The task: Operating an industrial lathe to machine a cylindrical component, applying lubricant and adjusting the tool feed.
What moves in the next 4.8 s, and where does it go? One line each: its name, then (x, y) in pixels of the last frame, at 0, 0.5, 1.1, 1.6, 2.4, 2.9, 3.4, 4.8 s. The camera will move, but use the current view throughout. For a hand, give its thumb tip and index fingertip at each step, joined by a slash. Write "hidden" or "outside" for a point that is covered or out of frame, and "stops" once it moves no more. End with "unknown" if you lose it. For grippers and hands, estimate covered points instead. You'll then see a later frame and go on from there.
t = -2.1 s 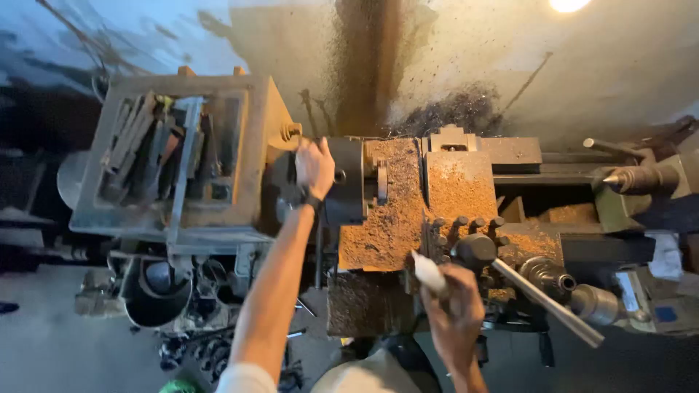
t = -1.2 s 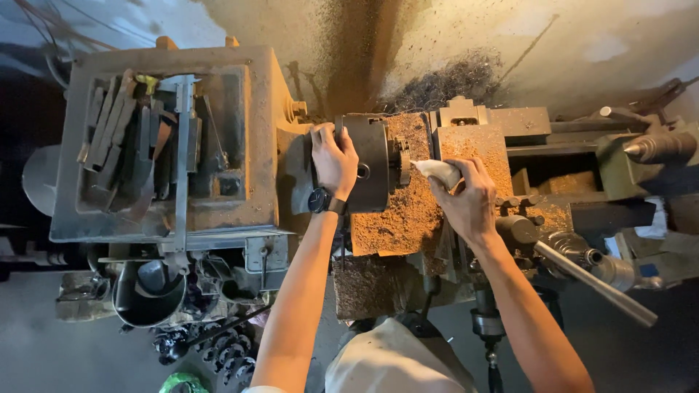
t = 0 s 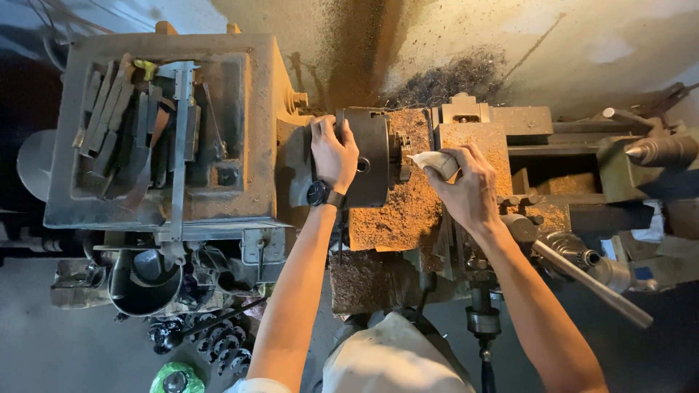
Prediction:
white squeeze bottle: (436, 164) (438, 171) (447, 166) (475, 208) (458, 198) (445, 164) stops
left hand: (346, 121)/(334, 121) (345, 122)/(333, 120) (348, 123)/(338, 122) (348, 125)/(340, 137) (354, 203)/(334, 186) (346, 131)/(344, 112) (349, 133)/(349, 116) (347, 133)/(351, 124)
right hand: (429, 170)/(445, 153) (429, 179)/(443, 160) (444, 177)/(459, 160) (473, 225)/(487, 211) (454, 205)/(472, 190) (439, 167)/(455, 153) (435, 161)/(449, 146) (433, 165)/(448, 150)

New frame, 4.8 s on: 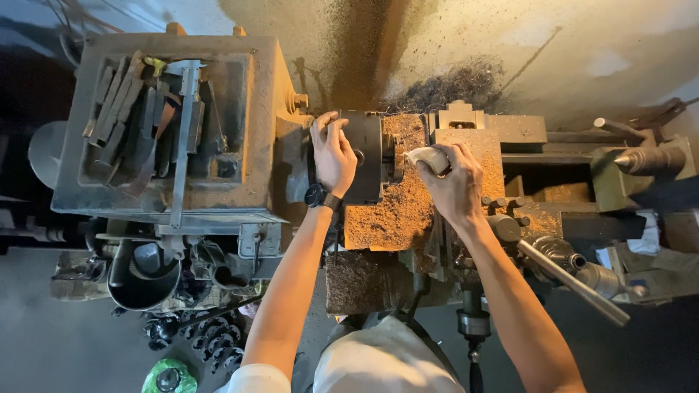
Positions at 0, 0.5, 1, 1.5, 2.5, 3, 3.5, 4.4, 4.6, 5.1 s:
white squeeze bottle: (430, 158) (428, 167) (424, 171) (448, 164) (464, 207) (436, 185) (431, 165) (430, 158) (429, 159) (428, 166)
black lathe chuck: (359, 157) (359, 157) (359, 157) (358, 158) (350, 169) (356, 171) (361, 165) stops
left hand: (340, 131)/(343, 123) (338, 131)/(343, 122) (339, 130)/(343, 122) (338, 131)/(334, 112) (335, 216)/(324, 206) (347, 139)/(331, 121) (339, 139)/(339, 126) stops
right hand: (420, 163)/(435, 150) (418, 173)/(433, 159) (414, 176)/(428, 163) (442, 176)/(459, 161) (460, 220)/(480, 204) (431, 188)/(448, 176) (424, 167)/(440, 154) (420, 163)/(436, 150) (420, 162)/(436, 149) (419, 171)/(436, 157)

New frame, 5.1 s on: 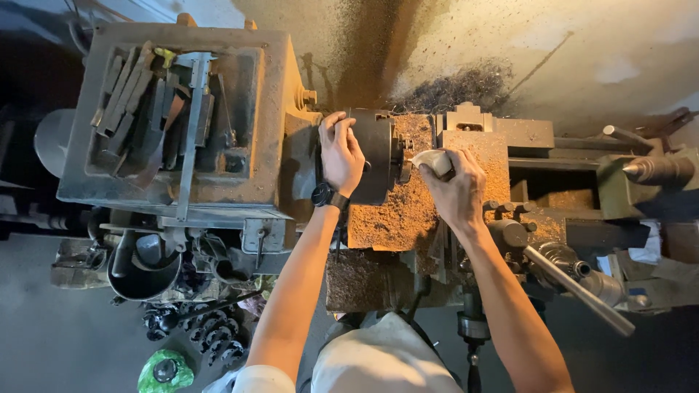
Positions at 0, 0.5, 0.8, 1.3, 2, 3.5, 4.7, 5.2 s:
white squeeze bottle: (435, 162) (434, 164) (435, 166) (432, 170) (431, 181) (429, 175) (436, 176) (438, 178)
right hand: (425, 166)/(443, 153) (422, 169)/(441, 157) (426, 171)/(442, 160) (422, 175)/(439, 165) (420, 185)/(437, 174) (418, 178)/(433, 170) (424, 179)/(439, 172) (427, 181)/(442, 173)

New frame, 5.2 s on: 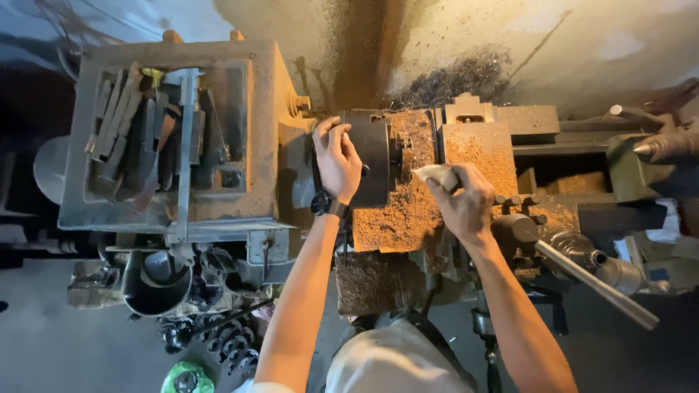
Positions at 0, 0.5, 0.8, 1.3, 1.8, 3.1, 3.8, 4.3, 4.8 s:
white squeeze bottle: (439, 176) (438, 171) (436, 169) (434, 172) (428, 174) (489, 194) (437, 166) (435, 165) (431, 165)
left hand: (345, 133)/(347, 125) (344, 133)/(346, 124) (342, 132)/(344, 125) (341, 131)/(344, 124) (340, 130)/(343, 124) (343, 176)/(335, 177) (347, 212)/(340, 198) stops
right hand: (428, 179)/(442, 170) (426, 174)/(441, 168) (430, 169)/(444, 163) (424, 175)/(439, 167) (416, 177)/(430, 169) (492, 202)/(496, 188) (432, 169)/(446, 157) (428, 166)/(442, 158) (420, 172)/(435, 161)

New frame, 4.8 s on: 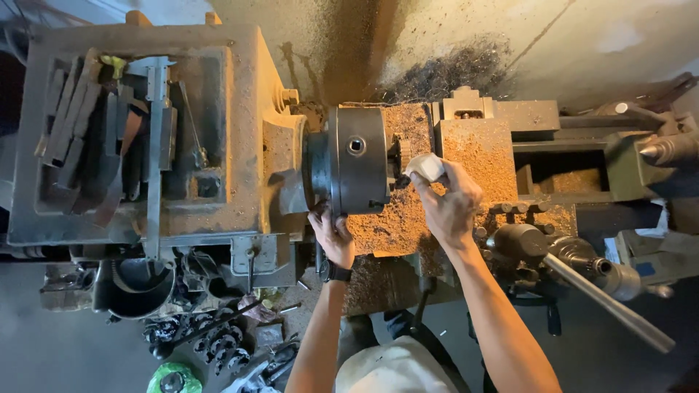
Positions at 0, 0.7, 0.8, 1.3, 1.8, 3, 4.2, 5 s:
white squeeze bottle: (426, 167) (475, 180) (480, 192) (492, 225) (440, 158) (468, 318) (491, 284) (443, 161)
black lathe chuck: (358, 160) (358, 170) (354, 170) (354, 151) (355, 175) (354, 211) (357, 158) (361, 173)
left hand: (337, 215)/(330, 203) (341, 132)/(318, 115) (332, 116)/(321, 121) (322, 100)/(312, 113) (331, 215)/(319, 198) (364, 322)/(359, 311) (337, 93)/(330, 104) (341, 219)/(329, 200)
right hand: (413, 175)/(431, 163) (464, 189)/(482, 175) (470, 200)/(491, 185) (484, 233)/(501, 219) (431, 162)/(444, 152) (478, 332)/(467, 301) (492, 295)/(500, 276) (436, 163)/(453, 150)

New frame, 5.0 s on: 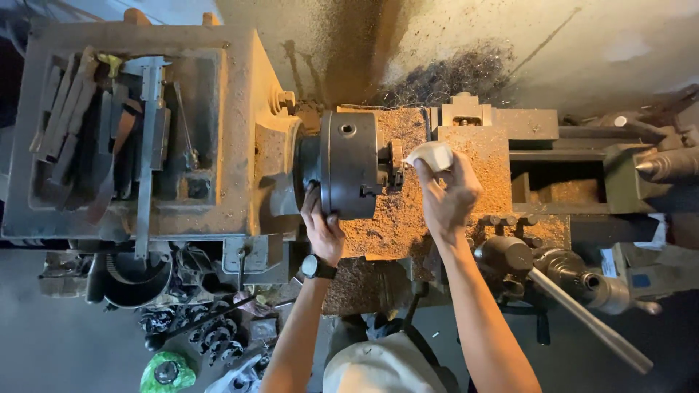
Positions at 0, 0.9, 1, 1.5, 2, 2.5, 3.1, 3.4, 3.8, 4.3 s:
white squeeze bottle: (431, 156) (424, 133) (426, 130) (459, 226) (484, 225) (432, 144) (435, 137) (436, 200) (422, 244) (425, 265)
black lathe chuck: (351, 165) (350, 160) (347, 158) (345, 161) (360, 153) (353, 178) (352, 179) (363, 188) (426, 233) (426, 233)
left hand: (331, 211)/(319, 191) (333, 208)/(323, 189) (330, 203)/(314, 184) (329, 107)/(326, 106) (331, 126)/(320, 123) (328, 207)/(318, 187) (326, 207)/(318, 187) (333, 211)/(319, 195) (399, 273)/(393, 247) (423, 290)/(424, 268)
right hand: (424, 158)/(442, 146) (415, 136)/(435, 129) (414, 137)/(434, 130) (451, 233)/(465, 220) (476, 234)/(493, 221) (424, 151)/(446, 135) (421, 145)/(439, 138) (439, 213)/(452, 198) (433, 255)/(431, 233) (423, 281)/(421, 263)

